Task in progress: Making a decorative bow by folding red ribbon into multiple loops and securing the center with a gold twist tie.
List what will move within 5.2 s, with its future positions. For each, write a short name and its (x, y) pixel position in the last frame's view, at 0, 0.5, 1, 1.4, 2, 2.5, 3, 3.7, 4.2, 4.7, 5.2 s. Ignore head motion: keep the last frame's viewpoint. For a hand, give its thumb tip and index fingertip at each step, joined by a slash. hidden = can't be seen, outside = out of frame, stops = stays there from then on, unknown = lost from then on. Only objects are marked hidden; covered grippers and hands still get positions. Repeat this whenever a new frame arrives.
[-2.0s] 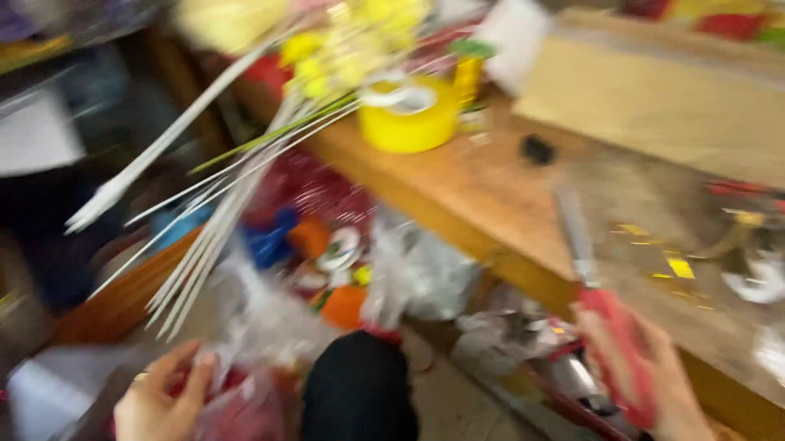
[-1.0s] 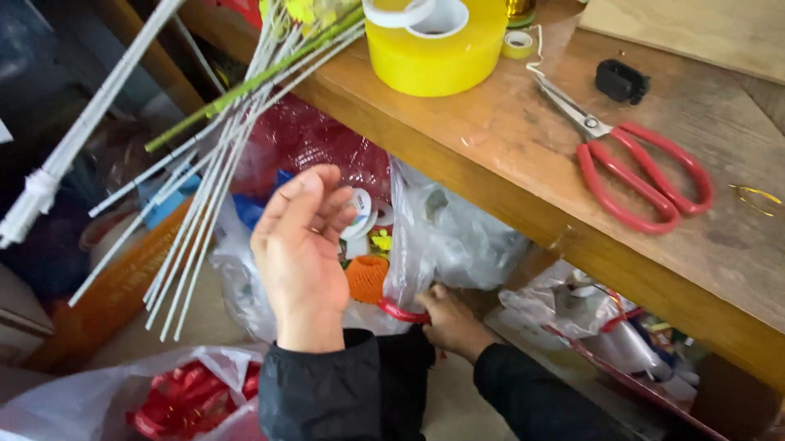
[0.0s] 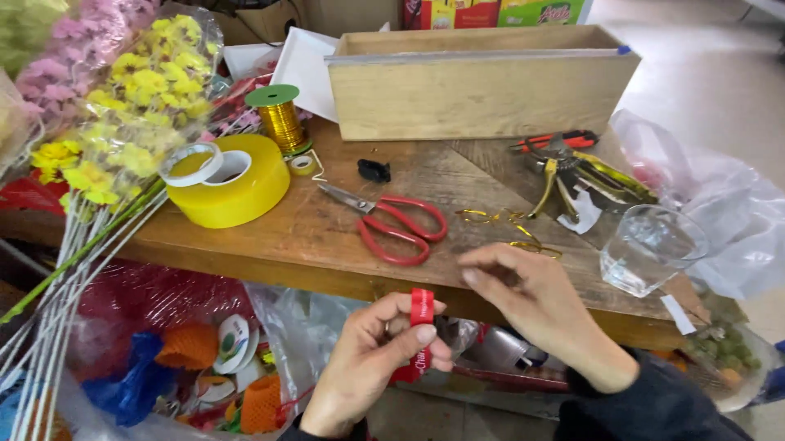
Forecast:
red ribbon with white lettering: (420, 328) (479, 319) (489, 307) (482, 305) (501, 306) (493, 302) (493, 305) (476, 298) (412, 290) (494, 303) (499, 305)
left hand: (433, 333)/(442, 314) (463, 335)/(469, 334) (475, 306)/(471, 290) (472, 302)/(472, 309) (485, 317)/(479, 321) (476, 306)/(477, 306) (479, 314)/(467, 309) (471, 306)/(460, 278) (409, 287)/(393, 262) (481, 315)/(483, 294) (482, 318)/(489, 294)
right hand: (465, 279)/(454, 281) (504, 286)/(492, 281) (488, 291)/(489, 315) (494, 285)/(491, 314) (490, 292)/(489, 305) (488, 297)/(476, 294) (488, 300)/(497, 315) (449, 365)/(441, 347) (551, 296)/(533, 276) (487, 302)/(481, 309) (493, 305)/(488, 307)

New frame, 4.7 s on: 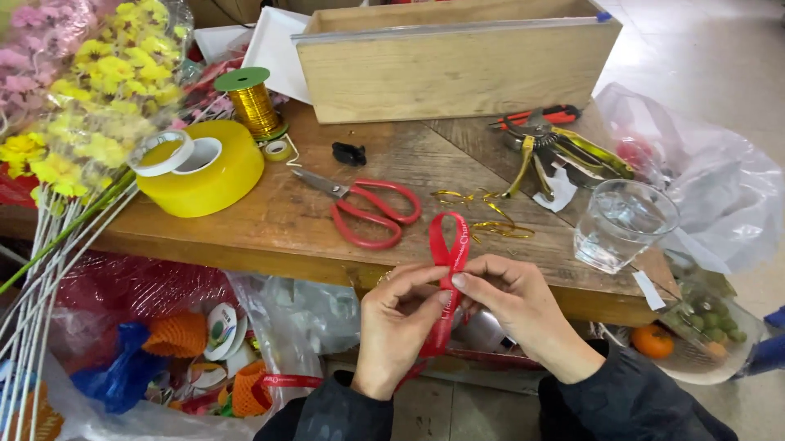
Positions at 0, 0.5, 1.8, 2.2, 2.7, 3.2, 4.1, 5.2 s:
red ribbon with white lettering: (450, 279) (456, 281) (540, 247) (567, 236) (428, 415) (468, 408) (459, 297) (462, 297)
left hand: (449, 293)/(450, 272) (451, 296)/(456, 272) (462, 315)/(467, 300) (475, 396)/(486, 378) (383, 305)/(375, 309) (465, 350)/(489, 367) (436, 303)/(435, 283) (451, 314)/(452, 275)
right hand: (455, 279)/(450, 288) (462, 283)/(458, 285) (543, 246)/(537, 240) (573, 219)/(568, 224) outside outside (461, 293)/(451, 291) (462, 296)/(451, 283)

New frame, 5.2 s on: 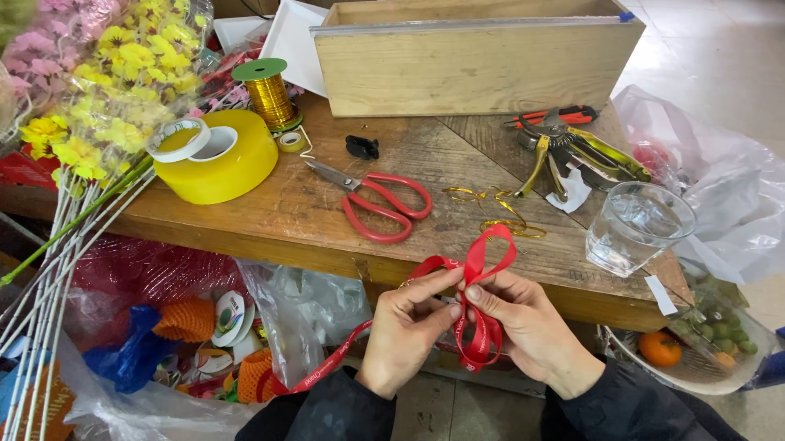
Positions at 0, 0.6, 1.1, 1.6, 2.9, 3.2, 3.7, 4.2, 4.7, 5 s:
red ribbon with white lettering: (472, 294) (471, 346) (507, 305) (469, 304) (537, 248) (548, 248) (516, 292) (478, 302) (468, 307) (465, 308)
left hand: (461, 310)/(463, 272) (436, 293)/(456, 300) (412, 315)/(421, 302) (445, 317)/(451, 282) (455, 328)/(459, 285) (383, 319)/(399, 312) (408, 250)/(406, 252) (418, 284)/(421, 272) (441, 309)/(447, 278) (449, 313)/(453, 279)
right hand: (472, 294)/(462, 280) (506, 323)/(478, 322) (503, 313)/(498, 313) (462, 304)/(453, 298) (536, 249)/(533, 245) (549, 248)/(545, 243) (517, 294)/(518, 282) (473, 299)/(473, 293) (466, 306)/(460, 305) (461, 308)/(454, 306)

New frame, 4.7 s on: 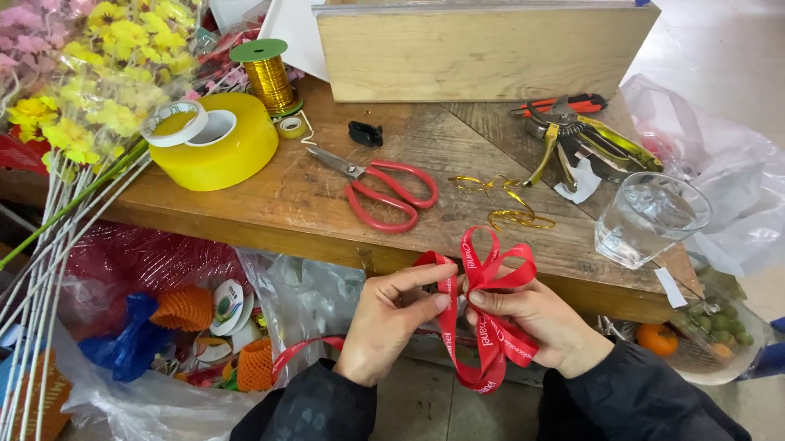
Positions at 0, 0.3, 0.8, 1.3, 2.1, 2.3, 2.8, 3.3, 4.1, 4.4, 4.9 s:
red ribbon with white lettering: (475, 298) (471, 298) (473, 299) (451, 350) (513, 296) (492, 296) (467, 299) (469, 285) (558, 241) (516, 289) (480, 296)
left hand: (448, 300)/(454, 268) (455, 304)/(460, 269) (459, 307)/(463, 266) (422, 279)/(437, 274) (424, 301)/(441, 277) (437, 306)/(449, 273) (449, 306)/(458, 267) (439, 298)/(447, 256) (377, 309)/(390, 305) (408, 236)/(427, 228) (418, 277)/(419, 267)
right hand: (472, 296)/(466, 295) (467, 299)/(460, 296) (468, 298)/(457, 290) (485, 333)/(458, 335) (508, 304)/(507, 284) (486, 301)/(483, 285) (460, 300)/(446, 287) (470, 285)/(469, 271) (564, 249)/(557, 236) (511, 292)/(505, 285) (473, 291)/(466, 284)

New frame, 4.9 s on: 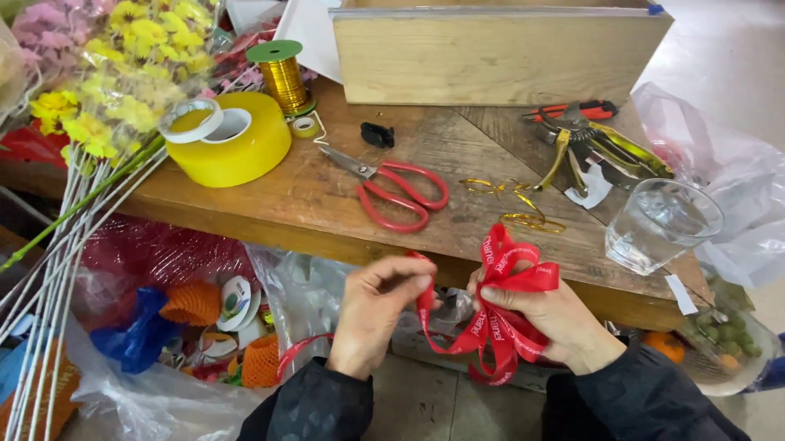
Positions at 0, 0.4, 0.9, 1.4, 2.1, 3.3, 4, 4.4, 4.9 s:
red ribbon with white lettering: (491, 298) (479, 300) (480, 302) (476, 362) (513, 304) (481, 306) (483, 294) (522, 250) (571, 294)
left hand: (430, 277)/(431, 266) (454, 303)/(459, 272) (464, 310)/(469, 273) (447, 302)/(463, 312) (438, 310)/(451, 284) (463, 316)/(472, 270) (452, 307)/(464, 261) (464, 330)/(468, 307) (364, 273)/(372, 260)
right hand: (483, 292)/(476, 285) (473, 297)/(466, 290) (474, 298)/(466, 278) (488, 348)/(495, 357) (504, 307)/(504, 291) (476, 304)/(463, 290) (477, 288)/(481, 274) (518, 253)/(521, 241) (564, 288)/(562, 275)

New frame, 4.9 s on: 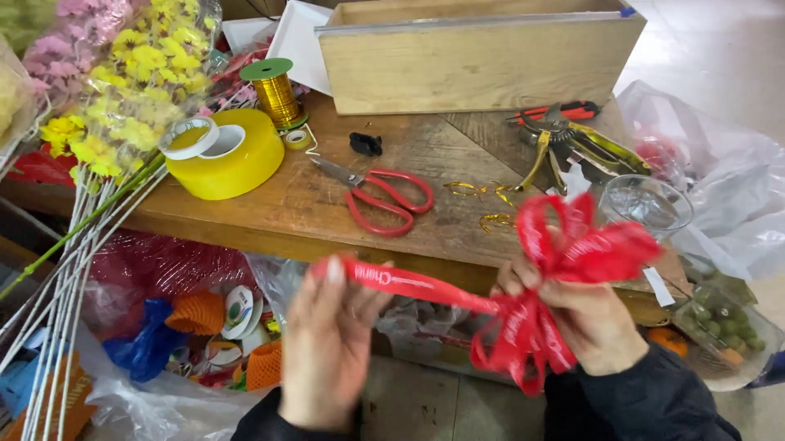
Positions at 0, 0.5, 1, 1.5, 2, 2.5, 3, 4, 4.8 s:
red ribbon with white lettering: (540, 288) (492, 300) (477, 295) (469, 302) (468, 301) (459, 297) (452, 296) (367, 258) (368, 260)
gold twist tie: (480, 190) (480, 190) (480, 190) (480, 190) (480, 190) (480, 190) (480, 190) (506, 163) (484, 176)
left hand: (345, 274)/(354, 262) (395, 258)/(381, 252) (424, 295)/(425, 264) (447, 317)/(450, 269) (449, 315)/(453, 266) (449, 298)/(442, 292) (443, 293)/(433, 302) (361, 258)/(355, 265) (363, 258)/(358, 266)
right hand: (534, 283)/(533, 271) (479, 282)/(475, 275) (468, 296)/(462, 276) (461, 301)/(455, 285) (461, 300)/(458, 281) (455, 291)/(471, 263) (449, 296)/(460, 268) (516, 135)/(515, 125) (512, 194)/(505, 180)

